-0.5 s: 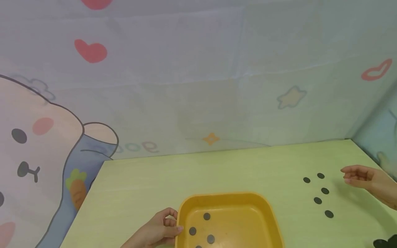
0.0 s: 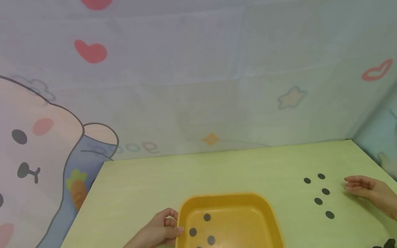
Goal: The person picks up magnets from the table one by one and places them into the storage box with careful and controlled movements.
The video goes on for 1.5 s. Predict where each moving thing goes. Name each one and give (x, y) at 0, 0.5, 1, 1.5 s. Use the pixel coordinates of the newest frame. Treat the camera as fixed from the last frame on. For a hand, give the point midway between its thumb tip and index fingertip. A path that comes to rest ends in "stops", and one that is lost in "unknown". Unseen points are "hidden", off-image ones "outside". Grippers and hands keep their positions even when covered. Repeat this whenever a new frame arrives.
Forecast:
right hand: (333, 180) (323, 177) (315, 173) (313, 173)

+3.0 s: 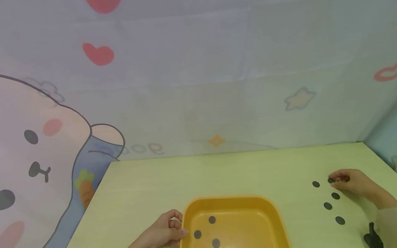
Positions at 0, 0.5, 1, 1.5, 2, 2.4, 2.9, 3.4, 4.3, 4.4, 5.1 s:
round black magnet: (331, 180) (335, 179) (343, 179) (343, 176) (331, 175) (315, 176) (297, 183) (287, 185) (267, 192) (265, 193) (250, 200)
right hand: (320, 177) (324, 176) (329, 177) (330, 174) (321, 172) (307, 173) (290, 179) (279, 183) (261, 190) (259, 191) (246, 197)

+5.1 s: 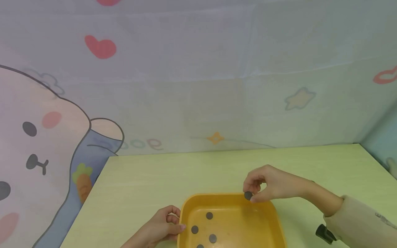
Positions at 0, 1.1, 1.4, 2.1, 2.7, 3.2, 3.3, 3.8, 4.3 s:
round black magnet: (248, 196) (230, 201) (227, 222) stops
right hand: (245, 193) (226, 198) (229, 195) (245, 184) (263, 172) (283, 165) (289, 163) (307, 165) (318, 170)

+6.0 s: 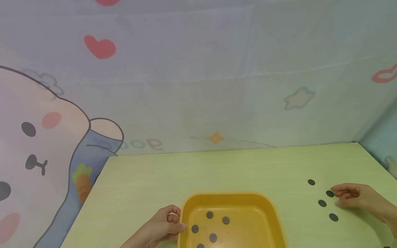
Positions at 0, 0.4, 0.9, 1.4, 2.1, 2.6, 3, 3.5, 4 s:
round black magnet: (330, 194) (330, 194) (330, 194) (330, 194) (330, 193) (332, 194) (339, 192) (339, 189) hidden

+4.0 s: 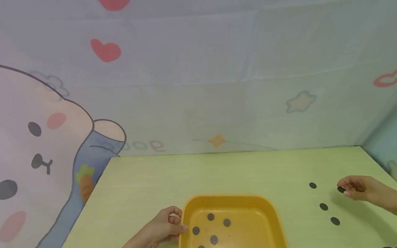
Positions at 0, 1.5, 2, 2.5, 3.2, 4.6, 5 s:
round black magnet: hidden (314, 188) (309, 188) (299, 187) (293, 186) (261, 192) (250, 196)

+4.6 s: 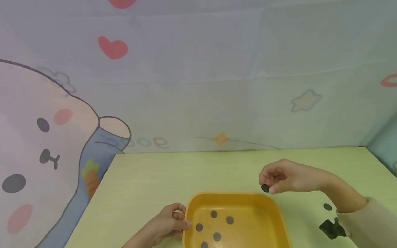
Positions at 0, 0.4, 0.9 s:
round black magnet: (265, 188) (255, 192) (244, 195)
right hand: (262, 185) (251, 189) (242, 192)

